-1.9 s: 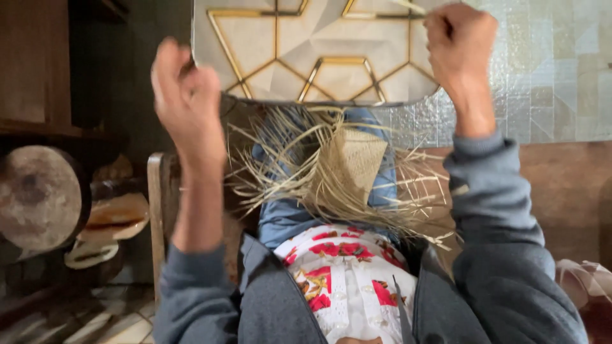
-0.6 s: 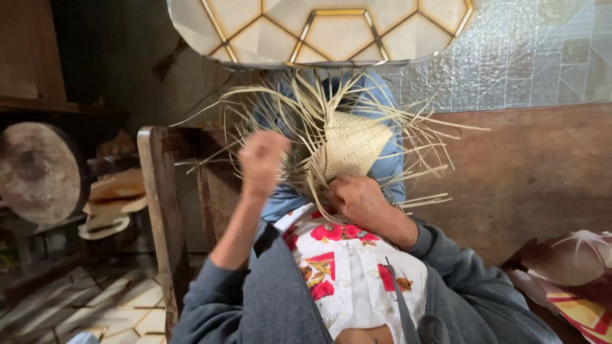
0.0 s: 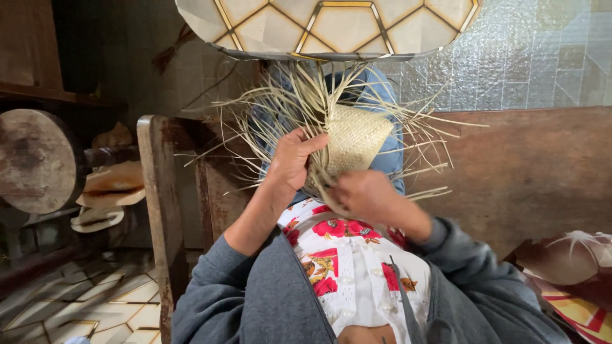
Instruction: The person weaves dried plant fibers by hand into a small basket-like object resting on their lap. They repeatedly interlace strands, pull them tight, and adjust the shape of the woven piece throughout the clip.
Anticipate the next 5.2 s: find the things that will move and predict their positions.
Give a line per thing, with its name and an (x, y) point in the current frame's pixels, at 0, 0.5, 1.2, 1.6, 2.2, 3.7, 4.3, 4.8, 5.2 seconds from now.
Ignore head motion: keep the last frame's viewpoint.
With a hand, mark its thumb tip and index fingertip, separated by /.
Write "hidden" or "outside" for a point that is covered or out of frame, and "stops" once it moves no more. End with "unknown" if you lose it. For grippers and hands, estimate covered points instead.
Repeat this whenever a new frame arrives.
woven straw basket with loose fiber ends: (352, 141) (340, 151) (351, 133) (348, 130) (346, 131) (343, 152) (351, 124) stops
left hand: (330, 134)/(324, 135) (327, 133)/(316, 135) (322, 129)/(316, 139) (301, 155)/(308, 170) (308, 138)/(304, 144) (320, 140)/(321, 135) (319, 139)/(322, 140) (323, 138)/(326, 136) (324, 139)/(326, 135)
right hand: (330, 187)/(341, 190) (325, 130)/(317, 123) (320, 167)/(316, 159) (324, 154)/(335, 168) (325, 157)/(335, 171) (310, 123)/(308, 124) (311, 170)/(312, 162) (334, 152)/(334, 146) (332, 156)/(337, 148)

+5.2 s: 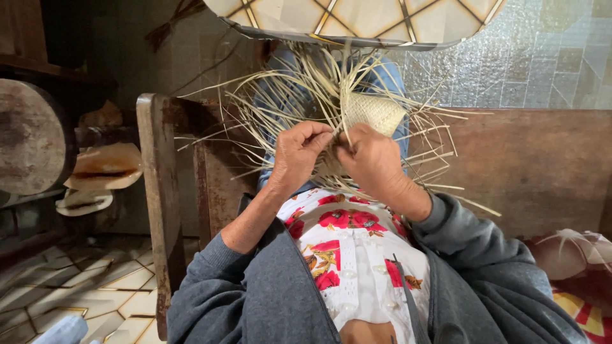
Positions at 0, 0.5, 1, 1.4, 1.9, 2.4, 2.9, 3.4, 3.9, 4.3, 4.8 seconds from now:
woven straw basket with loose fiber ends: (365, 118) (366, 115) (351, 148) (351, 151) (352, 148) (363, 122) (356, 149) (361, 131) (359, 130) (355, 143) (351, 151)
left hand: (331, 133)/(333, 129) (333, 133)/(335, 128) (325, 138)/(325, 137) (329, 137)/(330, 140) stops
right hand: (336, 150)/(342, 142) (342, 145)/(344, 146) (342, 126)/(326, 113) (336, 140)/(336, 135) (347, 131)/(346, 132) (343, 151)/(344, 145) (355, 122)/(342, 113) (343, 152)/(344, 150) (348, 149)/(355, 144) (347, 138)/(350, 139) (348, 134)/(342, 137)

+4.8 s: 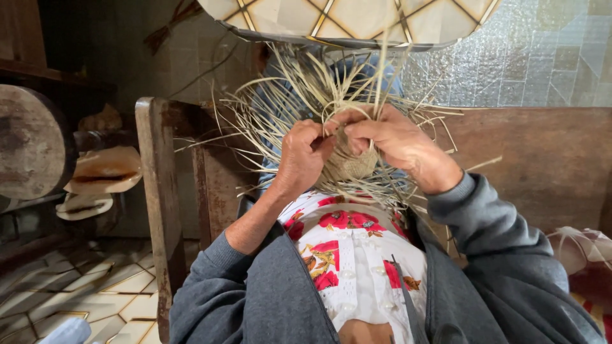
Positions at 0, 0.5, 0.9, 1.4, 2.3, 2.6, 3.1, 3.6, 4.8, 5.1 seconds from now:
woven straw basket with loose fiber ends: (348, 151) (350, 151) (352, 131) (355, 132) (349, 150) (348, 144) (364, 131) (353, 137) (347, 128) (340, 139)
left hand: (334, 141)/(330, 141) (329, 136)/(332, 137) (322, 130)/(323, 144) (332, 133)/(332, 139) (330, 137)/(329, 139) (329, 129)/(328, 136) (338, 131)/(329, 140) (269, 84)/(268, 93) (326, 160)/(287, 138) (340, 132)/(266, 98)
right hand: (344, 134)/(338, 136) (332, 124)/(331, 124) (344, 142)/(346, 144) (343, 143)/(356, 155) (334, 123)/(336, 118) (348, 152)/(353, 149) (350, 189)/(351, 165) (358, 184)/(356, 181) (368, 143)/(384, 113) (340, 166)/(359, 129)

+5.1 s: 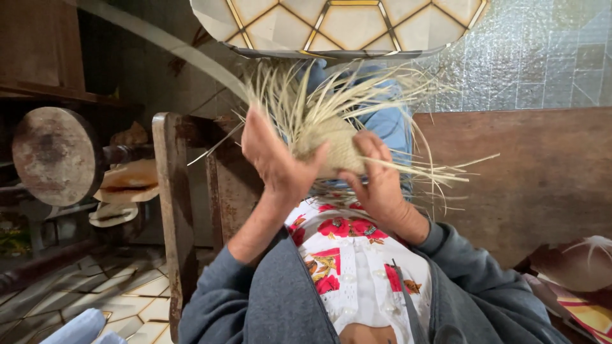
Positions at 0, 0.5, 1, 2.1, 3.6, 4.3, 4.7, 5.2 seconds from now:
woven straw basket with loose fiber ends: (335, 146) (327, 146) (359, 121) (362, 124) (360, 121) (359, 113) stops
left hand: (335, 139)/(262, 110) (271, 103)/(268, 87) (196, 56)/(195, 61) (324, 115)/(330, 138) (331, 115)/(319, 130) (325, 164)/(321, 172) (316, 122)/(312, 128) (316, 134)/(317, 137)
right hand: (338, 172)/(354, 136) (335, 181)/(348, 150) (383, 122)/(389, 106) (386, 127)/(389, 107) (279, 196)/(275, 196) (331, 138)/(343, 160) (331, 136)/(344, 163) (337, 138)/(346, 145)

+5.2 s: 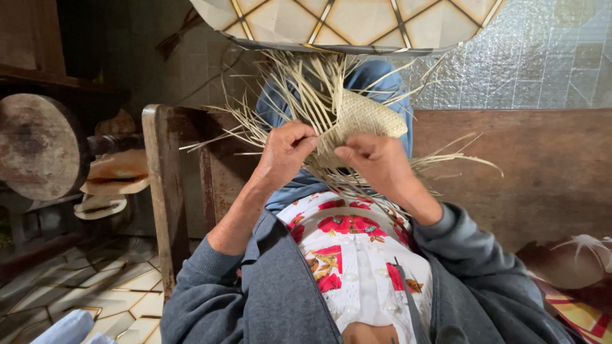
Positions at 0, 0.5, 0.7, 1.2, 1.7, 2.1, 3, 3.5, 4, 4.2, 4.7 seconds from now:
woven straw basket with loose fiber ends: (361, 122) (348, 145) (343, 147) (346, 146) (367, 115) (370, 119) (371, 116) (375, 120) (361, 145) (357, 146) (358, 139)
left hand: (317, 140)/(318, 143) (322, 138)/(317, 142) (323, 137)/(320, 137) (324, 135)/(325, 133) (328, 132)/(329, 132) (334, 135)/(335, 134) (328, 129)/(328, 136) (335, 134)/(334, 136) (339, 139)/(338, 138) (337, 139)/(336, 143) (336, 131)/(331, 143)
right hand: (339, 146)/(347, 153) (312, 138)/(311, 135) (319, 131)/(320, 127) (321, 125)/(319, 121) (330, 159)/(341, 157) (344, 154)/(349, 157) (336, 149)/(337, 150) (346, 151)/(359, 154) (357, 128)/(345, 118) (341, 130)/(337, 122) (350, 142)/(360, 141)

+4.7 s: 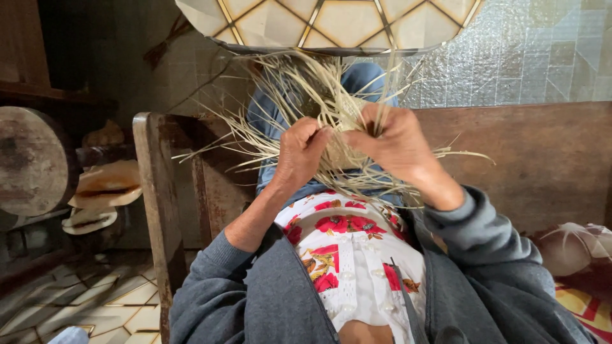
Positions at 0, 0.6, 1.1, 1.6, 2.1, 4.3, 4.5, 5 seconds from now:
woven straw basket with loose fiber ends: (348, 136) (350, 134) (347, 142) (357, 125) (355, 130) (356, 132) (354, 125) (343, 137)
left hand: (327, 129)/(322, 142) (336, 134)/(327, 143) (332, 136)/(323, 150) (334, 133)/(329, 144) (333, 136)/(328, 142) (330, 132)/(324, 145) (328, 136)/(326, 140) (258, 86)/(256, 100)
right hand: (341, 138)/(351, 137) (349, 142)/(347, 141) (342, 125)/(341, 123) (341, 151)/(340, 145) (344, 141)/(359, 147) (503, 180)/(457, 160) (328, 197)/(336, 159) (352, 187)/(350, 182)

